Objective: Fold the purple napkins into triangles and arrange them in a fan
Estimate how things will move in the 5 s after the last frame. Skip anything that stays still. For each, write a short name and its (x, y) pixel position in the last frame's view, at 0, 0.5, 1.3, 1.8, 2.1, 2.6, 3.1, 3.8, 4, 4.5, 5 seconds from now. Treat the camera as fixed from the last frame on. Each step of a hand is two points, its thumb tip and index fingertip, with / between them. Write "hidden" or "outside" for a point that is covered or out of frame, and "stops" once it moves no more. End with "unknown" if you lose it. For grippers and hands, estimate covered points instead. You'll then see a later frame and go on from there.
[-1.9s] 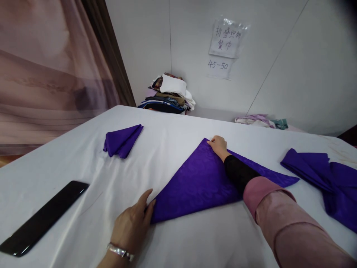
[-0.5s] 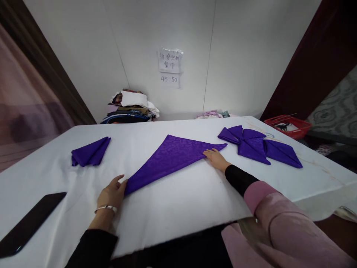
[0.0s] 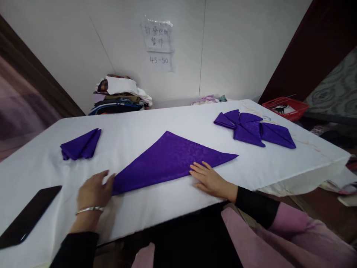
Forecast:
left hand: (116, 175)/(113, 173) (172, 177)/(169, 165) (175, 177)/(171, 165) (148, 183)/(141, 171) (114, 191)/(103, 184) (147, 177)/(140, 166) (167, 176)/(163, 163) (157, 165)/(151, 156) (157, 165)/(151, 156) (157, 165)/(151, 156) (172, 156)/(168, 148)
right hand: (194, 186)/(188, 173) (189, 186)/(186, 167) (203, 174)/(200, 157) (178, 190)/(172, 174) (178, 191)/(171, 174) (176, 191)/(170, 175) (223, 168)/(219, 157) (158, 177)/(158, 162) (168, 167)/(168, 154) (201, 154)/(202, 144) (177, 182)/(173, 166)

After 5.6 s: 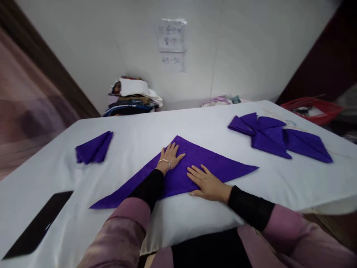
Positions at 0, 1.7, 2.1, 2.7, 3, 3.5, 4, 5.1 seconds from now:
purple cloth napkin: (181, 167) (181, 167) (182, 176) (187, 179) (203, 169) (206, 165) (205, 163) (204, 160)
left hand: (184, 154)/(178, 146) (128, 201)/(118, 189) (107, 201)/(102, 201) (145, 177)/(136, 182) (204, 168)/(199, 172) (202, 186)/(201, 169) (200, 187)/(203, 175) (205, 182)/(208, 175)

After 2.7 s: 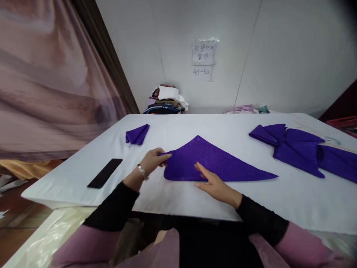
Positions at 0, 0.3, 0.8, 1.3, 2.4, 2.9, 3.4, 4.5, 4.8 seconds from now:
purple cloth napkin: (204, 161) (217, 161) (221, 162) (221, 160) (221, 158) (221, 158) (222, 160) (216, 163) (216, 163)
left hand: (172, 155)/(166, 158) (218, 159)/(214, 162) (215, 178)/(216, 164) (213, 179)/(217, 171) (218, 176)/(221, 171) (219, 180)/(221, 173) (211, 178)/(221, 174) (210, 146)/(204, 139) (210, 145)/(203, 139)
right hand: (197, 184)/(196, 162) (204, 167)/(205, 161) (246, 165)/(246, 164) (252, 169)/(252, 167) (270, 171)/(268, 165) (273, 173)/(269, 167) (267, 175)/(260, 172) (212, 191)/(210, 173) (213, 192)/(209, 172)

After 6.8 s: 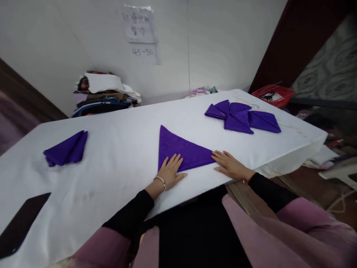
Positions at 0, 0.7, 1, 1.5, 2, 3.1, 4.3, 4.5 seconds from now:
left hand: (186, 174)/(183, 159) (186, 168)/(190, 165) (187, 167)/(188, 166) (189, 179)/(189, 169) (160, 178)/(165, 176) (157, 174)/(156, 174) stops
right hand: (216, 169)/(210, 157) (225, 159)/(217, 156) (225, 161)/(215, 155) (227, 162)/(220, 165) (214, 144)/(211, 147) (182, 131)/(185, 133) (183, 132)/(184, 132) (183, 130)/(185, 129)

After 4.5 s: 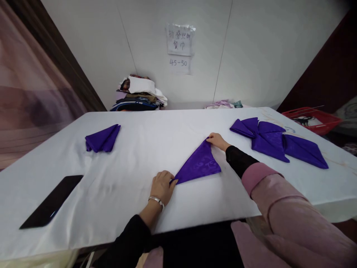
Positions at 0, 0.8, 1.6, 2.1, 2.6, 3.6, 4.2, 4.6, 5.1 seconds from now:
purple cloth napkin: (201, 164) (200, 148) (201, 175) (201, 180) (193, 182) (187, 179) (184, 181) (181, 182) (179, 182)
left hand: (176, 179)/(174, 180) (163, 156)/(166, 150) (206, 206)/(211, 189) (214, 213)/(213, 201) (207, 215)/(199, 188) (201, 211)/(200, 198) (193, 208)/(193, 194) (193, 208)/(194, 196) (191, 208)/(194, 200)
right hand: (207, 140)/(209, 140) (228, 133)/(227, 126) (241, 200)/(230, 201) (226, 188)/(217, 189) (181, 179)/(173, 174) (167, 175)/(161, 172) (164, 180)/(158, 177) (160, 187)/(153, 184) (160, 192)/(151, 189)

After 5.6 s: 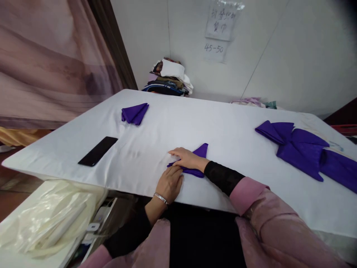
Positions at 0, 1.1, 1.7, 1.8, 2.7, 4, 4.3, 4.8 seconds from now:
purple cloth napkin: (194, 162) (202, 146) (202, 155) (202, 154) (201, 153) (199, 155) stops
left hand: (182, 176)/(185, 171) (186, 153)/(189, 154) (183, 163)/(187, 161) (183, 162)/(186, 159) (184, 163)/(188, 162) (183, 160)/(186, 155) (183, 160)/(182, 157) (182, 165)/(183, 162)
right hand: (173, 165)/(167, 154) (225, 154)/(220, 154) (224, 164)/(221, 158) (222, 163)/(219, 158) (226, 159)/(223, 159) (200, 172)/(196, 158) (201, 170)/(198, 155) (201, 167)/(199, 154)

